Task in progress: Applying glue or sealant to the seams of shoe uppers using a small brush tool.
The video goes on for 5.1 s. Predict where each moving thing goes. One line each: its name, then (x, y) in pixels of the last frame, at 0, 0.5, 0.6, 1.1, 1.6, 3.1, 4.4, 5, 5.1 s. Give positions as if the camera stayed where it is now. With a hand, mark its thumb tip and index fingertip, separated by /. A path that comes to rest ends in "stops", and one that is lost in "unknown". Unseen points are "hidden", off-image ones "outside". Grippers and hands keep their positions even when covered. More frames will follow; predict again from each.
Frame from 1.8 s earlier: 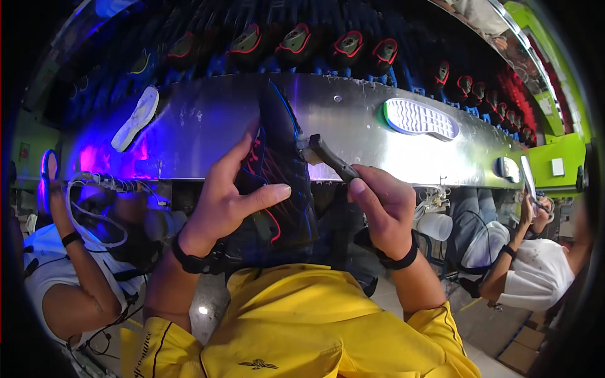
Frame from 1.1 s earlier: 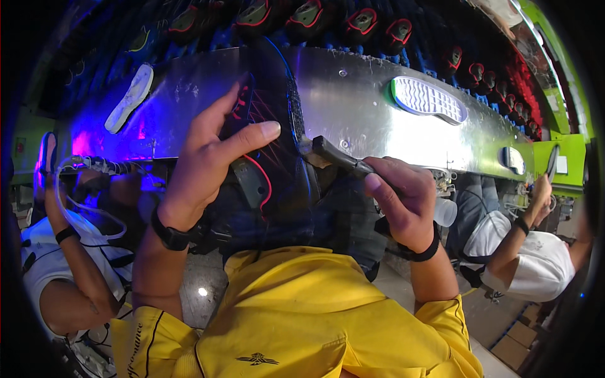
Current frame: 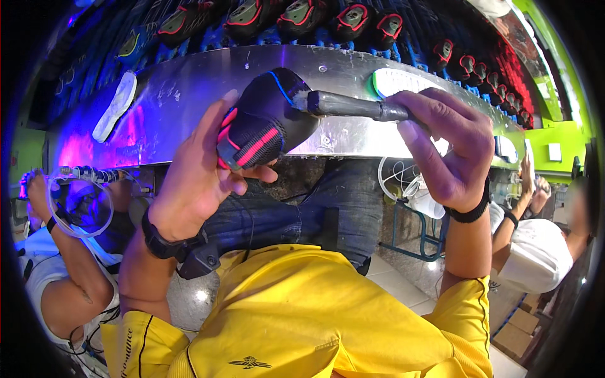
small black-handled glue brush: (352, 107) (340, 90) (342, 92) (346, 117) (368, 121) (437, 139) (255, 135) (263, 169) (267, 171)
black shoe upper with red trim: (268, 118) (264, 123) (266, 128) (268, 135) (328, 124) hidden (434, 39) stops
black shoe upper with red trim: (351, 19) (351, 19) (351, 19) (351, 19) (351, 19) (341, 36) (212, 160) (218, 155) (222, 149)
left hand: (235, 117)/(255, 115) (239, 137)/(273, 145) (243, 139)/(278, 149) (250, 142)/(286, 161) (279, 103)/(318, 112) outside/(338, 3) (224, 171)/(200, 149) (230, 163)/(209, 127) (234, 156)/(212, 120)
right hand: (403, 127)/(397, 97) (392, 111)/(385, 82) (389, 113)/(384, 83) (373, 132)/(370, 110) (389, 142)/(385, 133) (427, 170)/(431, 152) (272, 151)/(271, 150) (280, 188)/(275, 179) (284, 191)/(279, 180)

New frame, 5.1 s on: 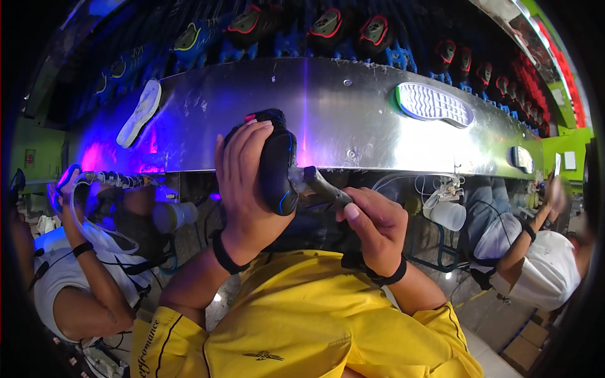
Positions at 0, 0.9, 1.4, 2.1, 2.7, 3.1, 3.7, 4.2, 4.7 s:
small black-handled glue brush: (325, 187) (329, 106) (311, 117) (326, 118) (344, 147) (358, 174) (401, 133) (403, 121) (404, 141)
black shoe upper with red trim: (274, 163) (279, 99) (262, 73) (279, 138) (290, 155) (287, 138) (318, 140) (321, 145) (329, 150)
left hand: (287, 171)/(273, 127) (276, 123)/(273, 72) (265, 112)/(259, 68) (274, 156)/(258, 101) (277, 164)/(265, 116) (268, 127)/(264, 91) (279, 114)/(297, 117) (296, 144)/(330, 155) (308, 154)/(342, 173)
right hand: (344, 208)/(337, 196) (351, 128)/(348, 109) (326, 133)/(326, 121) (349, 145)/(346, 134) (370, 167)/(370, 155) (385, 192)/(383, 175) (439, 154)/(436, 129) (432, 138)/(430, 114) (426, 155)/(422, 133)

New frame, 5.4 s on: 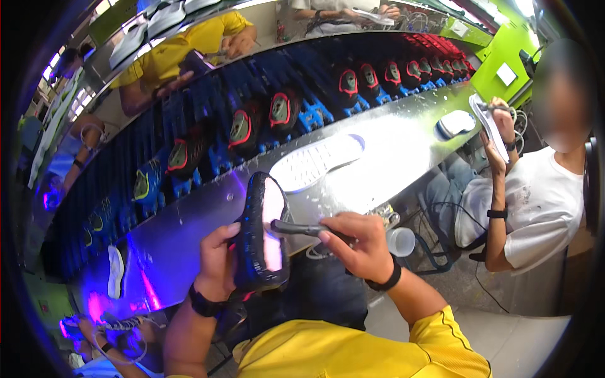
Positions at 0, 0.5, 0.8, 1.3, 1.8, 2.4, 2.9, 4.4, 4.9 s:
small black-handled glue brush: (301, 229) (370, 190) (372, 191) (340, 219) (234, 260) (207, 268) (214, 304) (195, 277) (191, 265)
black shoe upper with red trim: (262, 233) (318, 95) (327, 96) stops
black shoe upper with red trim: (245, 128) (236, 135) (230, 140) (218, 151) (173, 257) (200, 307) (201, 308) (193, 263) (171, 247)
left hand: (224, 223)/(257, 215) (325, 91)/(314, 77) (290, 88)/(289, 86) (197, 130)/(207, 130) (186, 289)/(146, 253) (204, 320)/(171, 310) (203, 319)/(169, 310) (180, 288)/(152, 260) (174, 280)/(151, 250)
right hand: (323, 234)/(322, 224) (379, 204)/(374, 200) (382, 206)/(377, 201) (354, 239)/(351, 231) (252, 278)/(255, 266) (220, 275)/(225, 272) (228, 311)/(229, 308) (213, 287)/(205, 271) (203, 274)/(199, 263)

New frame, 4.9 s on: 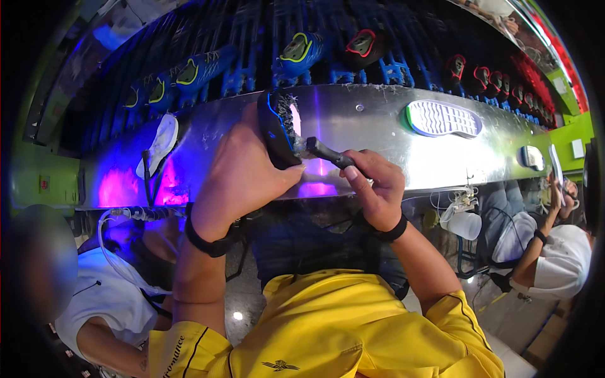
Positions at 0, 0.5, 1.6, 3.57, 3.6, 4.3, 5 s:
small black-handled glue brush: (329, 155) (338, 165) (354, 186) (370, 134) (371, 134) (382, 136) (462, 166)
black shoe upper with red trim: (280, 128) (266, 140) (302, 194) (294, 163) (295, 164) (323, 188) (444, 64)
left hand: (295, 165)/(280, 117) (275, 163)/(254, 119) (296, 198)/(281, 143) (283, 174)/(310, 176) (286, 176)/(313, 178) (278, 167)/(326, 175) (438, 69)/(430, 41)
right hand: (344, 171)/(341, 157) (353, 183)/(352, 173) (379, 202)/(377, 191) (404, 146)/(404, 121) (403, 147)/(404, 123) (396, 154)/(394, 150) (461, 188)/(460, 177)

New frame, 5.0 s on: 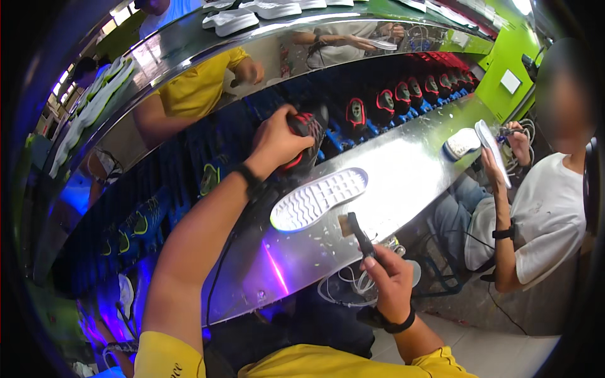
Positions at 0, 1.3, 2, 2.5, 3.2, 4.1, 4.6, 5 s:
small black-handled glue brush: (360, 236) (298, 274) (258, 289) (221, 295) (214, 313) (220, 337) (202, 305) (191, 294)
black shoe upper with red trim: (304, 137) (277, 166) stops
blue shoe upper with green trim: (212, 180) (185, 265) (190, 326) (178, 321) (192, 339) (194, 328) (181, 303) (167, 289)
left hand: (308, 141)/(291, 114) (186, 282)/(177, 252) (184, 344)/(186, 309) (194, 326)/(160, 308) (206, 343)/(181, 335) (202, 330)/(172, 314) (187, 316)/(165, 293) (181, 309)/(162, 282)
right hand: (364, 261)/(363, 247) (308, 303)/(305, 286) (273, 314)/(271, 298) (237, 308)/(241, 298) (228, 323)/(230, 316) (235, 350)/(230, 339) (217, 315)/(209, 303) (204, 304)/(200, 294)

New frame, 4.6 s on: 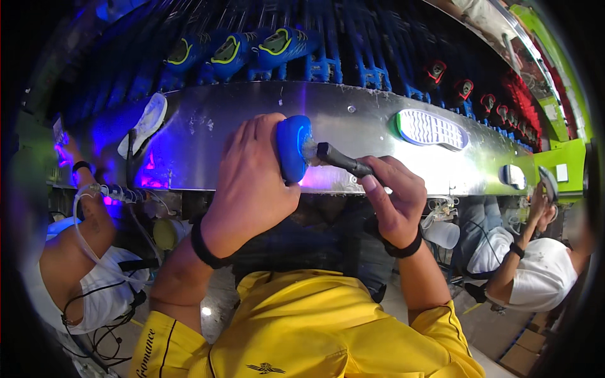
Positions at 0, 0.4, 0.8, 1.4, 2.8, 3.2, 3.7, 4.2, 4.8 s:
small black-handled glue brush: (342, 161) (314, 144) (310, 156) (318, 154) (354, 196) (371, 167) (375, 148) (376, 154) (378, 154)
blue shoe upper with green trim: (293, 148) (272, 123) (267, 115) (277, 170) (284, 162) (296, 168) (300, 162) (303, 170) (320, 175)
left hand: (284, 171)/(287, 122) (279, 157)/(272, 111) (270, 155)/(262, 101) (281, 184)/(271, 136) (276, 154)/(277, 123) (270, 137)/(282, 141) (274, 155)/(308, 173) (297, 179)/(322, 198) (308, 175)/(338, 199)
right hand: (363, 180)/(360, 161) (330, 163)/(327, 148) (323, 171)/(322, 161) (334, 177)/(330, 169) (380, 214)/(378, 199) (404, 186)/(404, 167) (408, 161)/(410, 139) (397, 166)/(397, 149) (403, 169)/(404, 151)

